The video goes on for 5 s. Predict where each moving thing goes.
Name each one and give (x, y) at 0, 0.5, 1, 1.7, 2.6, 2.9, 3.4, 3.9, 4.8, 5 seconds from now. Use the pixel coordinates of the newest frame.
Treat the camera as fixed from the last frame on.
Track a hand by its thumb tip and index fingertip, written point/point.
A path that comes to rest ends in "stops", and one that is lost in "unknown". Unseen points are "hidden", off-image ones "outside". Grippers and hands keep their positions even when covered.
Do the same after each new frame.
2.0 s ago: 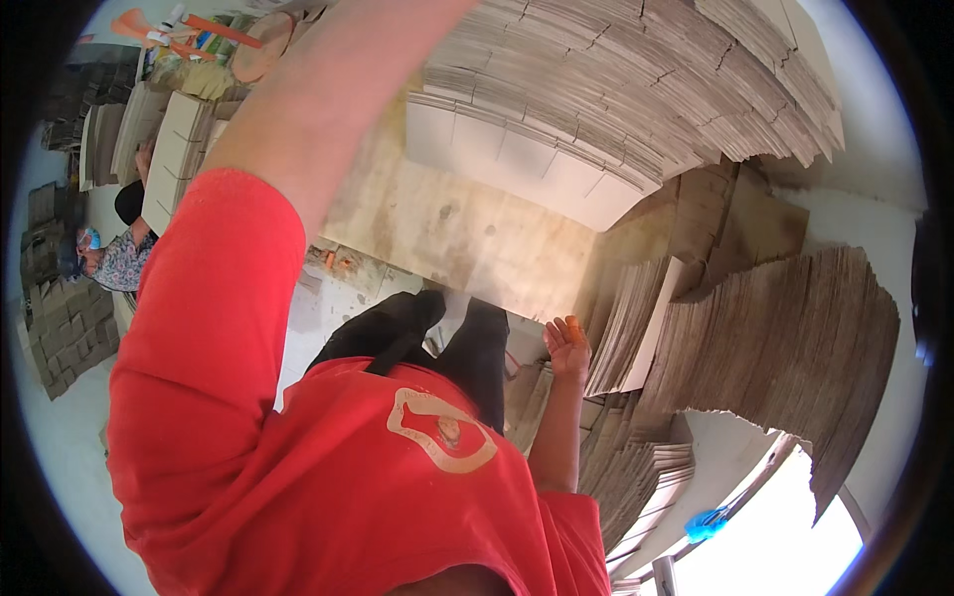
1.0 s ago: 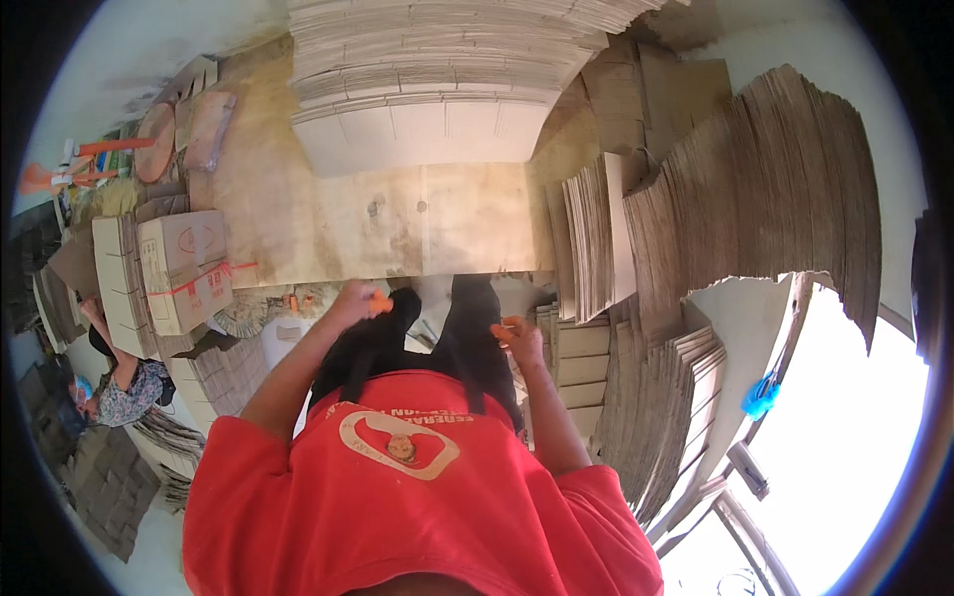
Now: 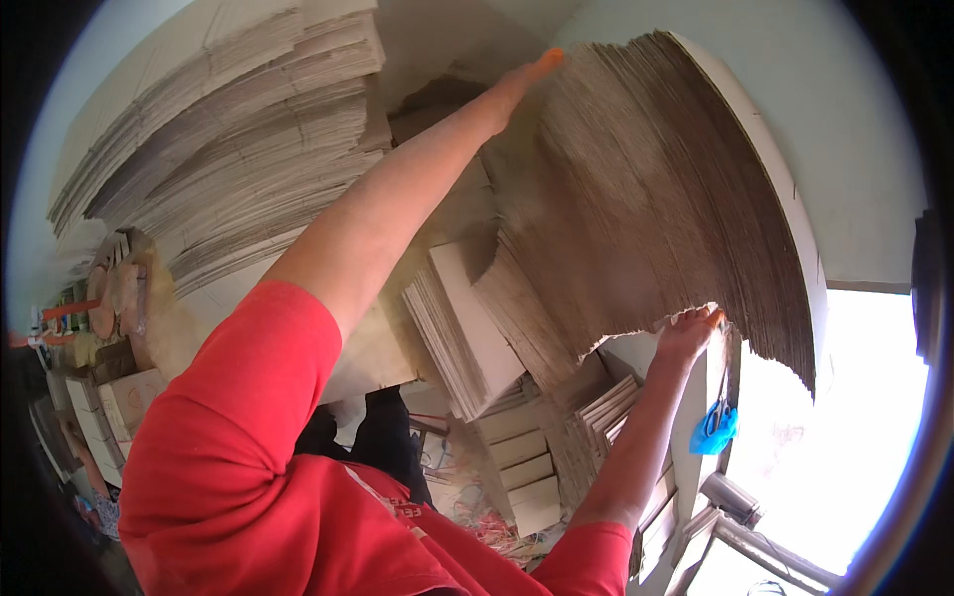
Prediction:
thick stack of slotted cardboard sheets: (686, 194) (686, 198) (687, 198) (672, 205) (536, 326) (426, 388) (344, 399) (342, 394) (354, 407) (354, 407)
left hand: (557, 51)/(556, 60) (568, 69)/(568, 80) (559, 90)/(559, 103) (555, 113)/(556, 120) (326, 215)/(344, 180) (249, 299)/(254, 264) (219, 328)/(233, 322) (239, 353)/(244, 339) (421, 278)/(417, 287) (434, 275)/(427, 283)
right hand: (718, 311)/(698, 294) (722, 294)/(703, 266) (728, 293)/(710, 261) (732, 322)/(717, 298) (647, 421)/(646, 383) (522, 445)/(523, 416) (421, 438)/(416, 430) (445, 444)/(440, 437) (505, 398)/(493, 386) (511, 401)/(496, 390)

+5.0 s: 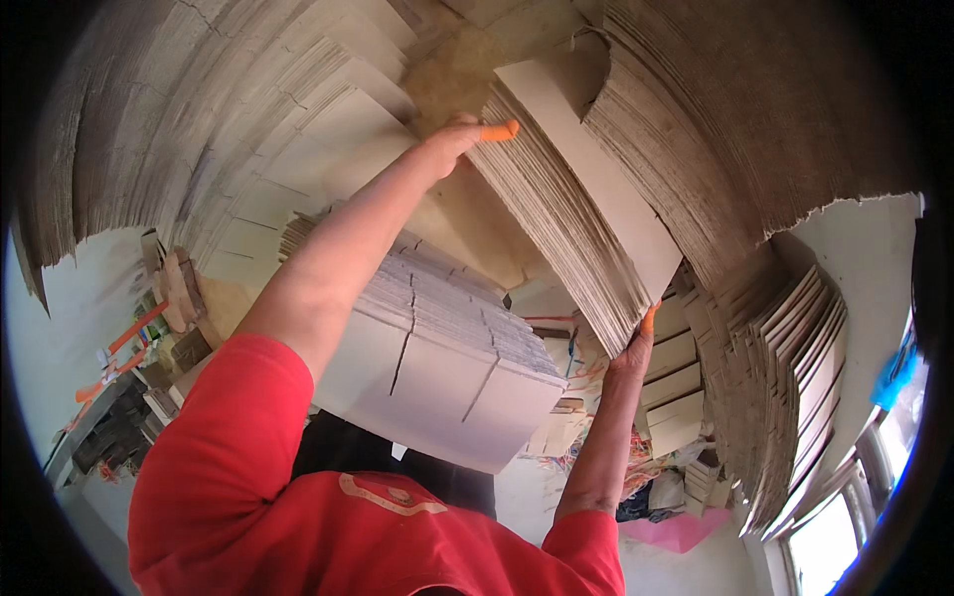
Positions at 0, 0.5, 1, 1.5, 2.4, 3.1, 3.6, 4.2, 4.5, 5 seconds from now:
thick stack of slotted cardboard sheets: (435, 350) (435, 350) (435, 350) (435, 350) (435, 350) (435, 350) (404, 335) (442, 302) (445, 296) (463, 276)
thin stack of slotted cardboard sheets: (578, 209) (580, 207) (565, 215) (604, 190) (579, 170) (544, 182) (443, 175) stops
left hand: (511, 124)/(507, 139) (548, 81)/(522, 101) (490, 84)/(493, 97) (497, 115)/(500, 101) (478, 130)/(456, 98) (276, 145)/(293, 115) (297, 351)/(312, 348) (349, 324)/(379, 309) (360, 322)/(386, 310) (364, 322)/(386, 313)
right hand: (661, 304)/(638, 284) (689, 258)/(665, 252) (679, 291)/(652, 285) (700, 304)/(683, 284) (663, 287)/(652, 275) (644, 269)/(640, 272) (412, 352)/(426, 237) (422, 336)/(435, 250) (415, 329)/(427, 252) (430, 293)/(441, 228)

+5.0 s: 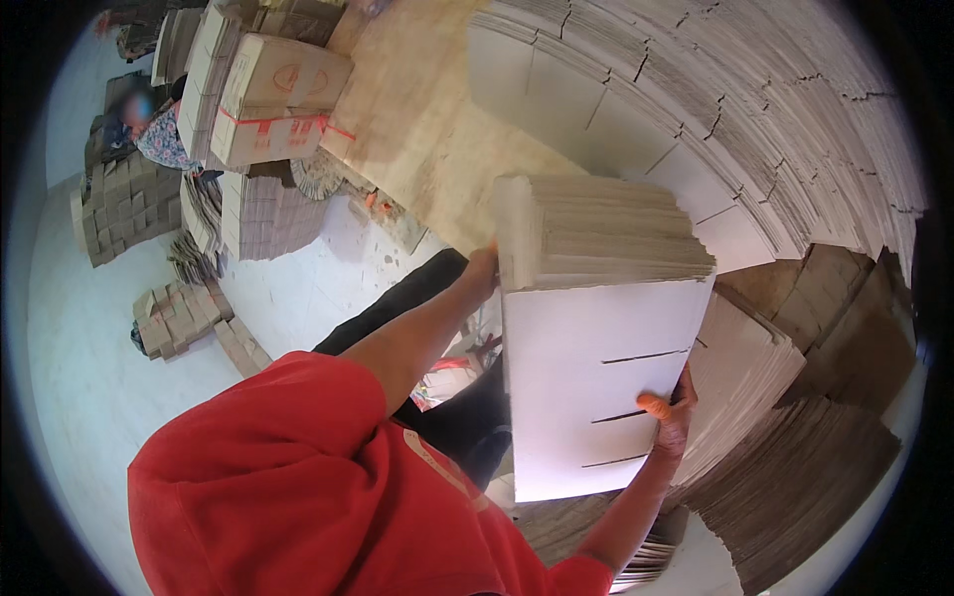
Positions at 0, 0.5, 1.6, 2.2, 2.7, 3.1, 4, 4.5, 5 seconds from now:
thick stack of slotted cardboard sheets: (599, 328) (596, 332) (591, 327) (641, 358) (632, 355) (624, 354) (656, 384) (657, 392) (668, 392)
thin stack of slotted cardboard sheets: (738, 380) (738, 380) (738, 380) (738, 380) (758, 382) (749, 393) (770, 413) (763, 425) (763, 425)
left hand: (500, 237)/(512, 244) (505, 240)/(529, 250) (565, 270)/(575, 277) (575, 290)/(574, 288) (561, 288)/(564, 285) (554, 300)/(561, 279) (601, 355)/(610, 342) (610, 333)/(618, 309) (649, 379)/(659, 338)
right hand: (640, 396)/(668, 348) (640, 399)/(666, 358) (690, 380)/(672, 368) (707, 405)/(687, 396) (732, 404)/(759, 422) (717, 412)/(708, 403) (735, 446)/(732, 443) (750, 454)/(769, 468) (717, 428)/(749, 447)

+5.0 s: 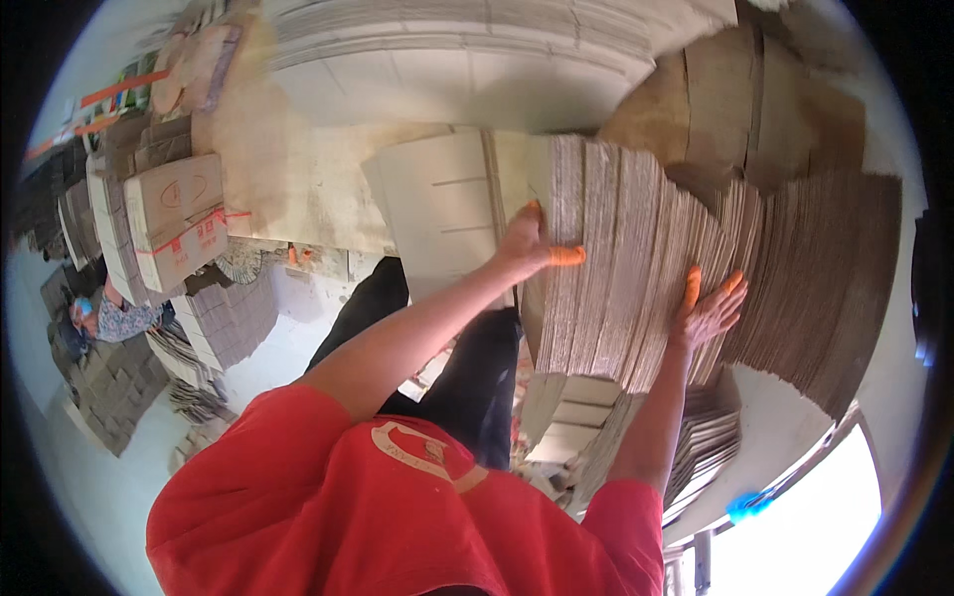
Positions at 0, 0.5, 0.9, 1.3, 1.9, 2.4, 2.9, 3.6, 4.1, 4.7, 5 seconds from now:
thick stack of slotted cardboard sheets: (626, 268) (599, 263) (613, 277) stops
bundle of slotted cardboard sheets: hidden (578, 230) (560, 250) (517, 249) (495, 249) (484, 250) (486, 248) (512, 243) (511, 245) (433, 217) (465, 201)
left hand: (583, 263)/(574, 223) (560, 239)/(556, 221) (545, 240)/(539, 219) (501, 240)/(502, 224) (473, 221)/(460, 191) (381, 202)/(382, 208) (401, 211)/(396, 212) (492, 275)/(493, 244) (478, 260)/(480, 239) (329, 291)/(339, 257) (320, 309)/(324, 246)
right hand: (693, 274)/(740, 275) (552, 281)/(603, 272) (594, 285)/(608, 272) (577, 280)/(568, 267) (676, 312)/(713, 321) (521, 303)/(572, 283) (547, 272)/(567, 260) (559, 259)/(584, 244) (564, 270)/(592, 255) (432, 316)/(536, 256) (398, 425)/(577, 372)

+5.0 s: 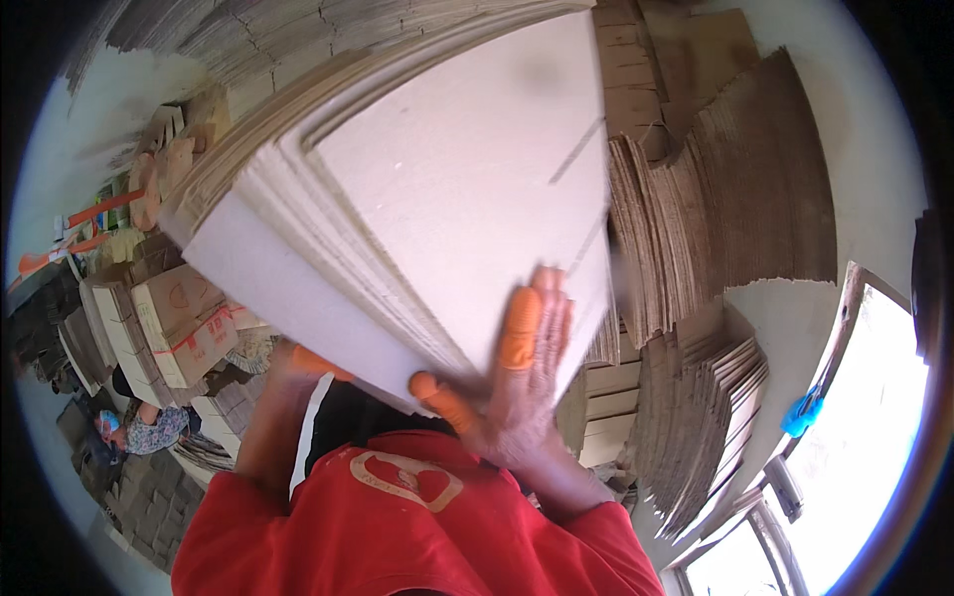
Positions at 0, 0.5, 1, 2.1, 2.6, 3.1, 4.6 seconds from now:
thick stack of slotted cardboard sheets: (552, 230) (552, 230) (552, 230) (471, 260) (420, 270) (453, 223) hidden
bundle of slotted cardboard sheets: (417, 209) (674, 235) (666, 216) (619, 255) stops
left hand: (337, 343)/(328, 293) (607, 249)/(609, 235) (642, 231)/(626, 221) (480, 284)/(474, 271) (405, 309)/(400, 287) (353, 304)/(351, 260) (376, 346)/(384, 352)
right hand: (417, 389)/(526, 282) (661, 273)/(739, 230) (651, 243)/(712, 217) (501, 279)/(530, 256) (447, 283)/(481, 246) (401, 333)/(492, 252) (459, 351)/(459, 349)

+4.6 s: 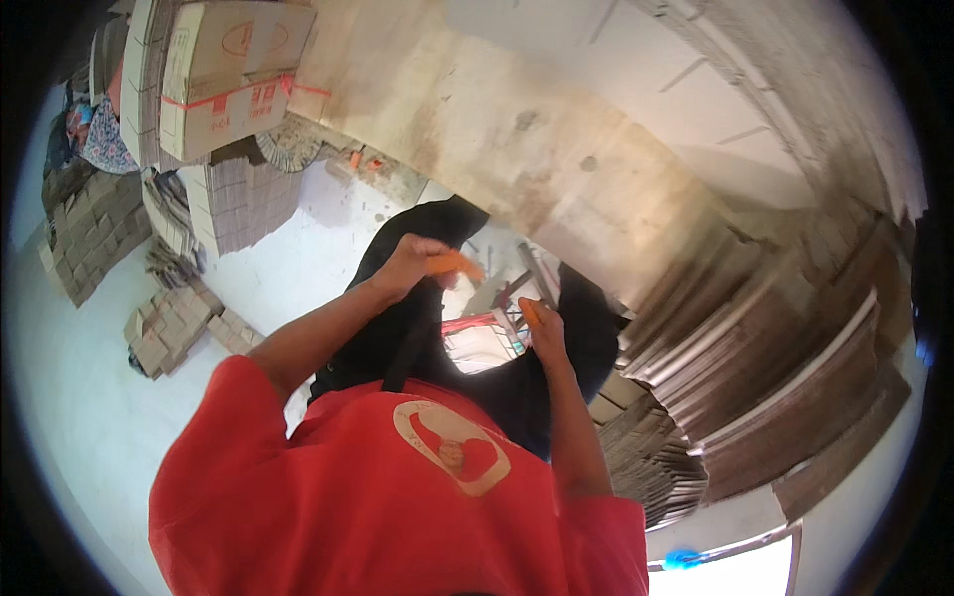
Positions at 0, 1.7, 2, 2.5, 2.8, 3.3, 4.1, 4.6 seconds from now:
left hand: (465, 260)/(466, 270) (481, 362)/(529, 320) (452, 392)/(510, 355) (452, 420)/(509, 367) (437, 418)/(501, 368) (430, 411)/(500, 369) (344, 512)/(277, 540) (330, 575)/outside
right hand: (523, 307)/(522, 302) (467, 320)/(452, 274) (469, 372)/(445, 311) (445, 425)/(431, 419) (430, 403)/(412, 364) (481, 381)/(442, 367) outside unknown

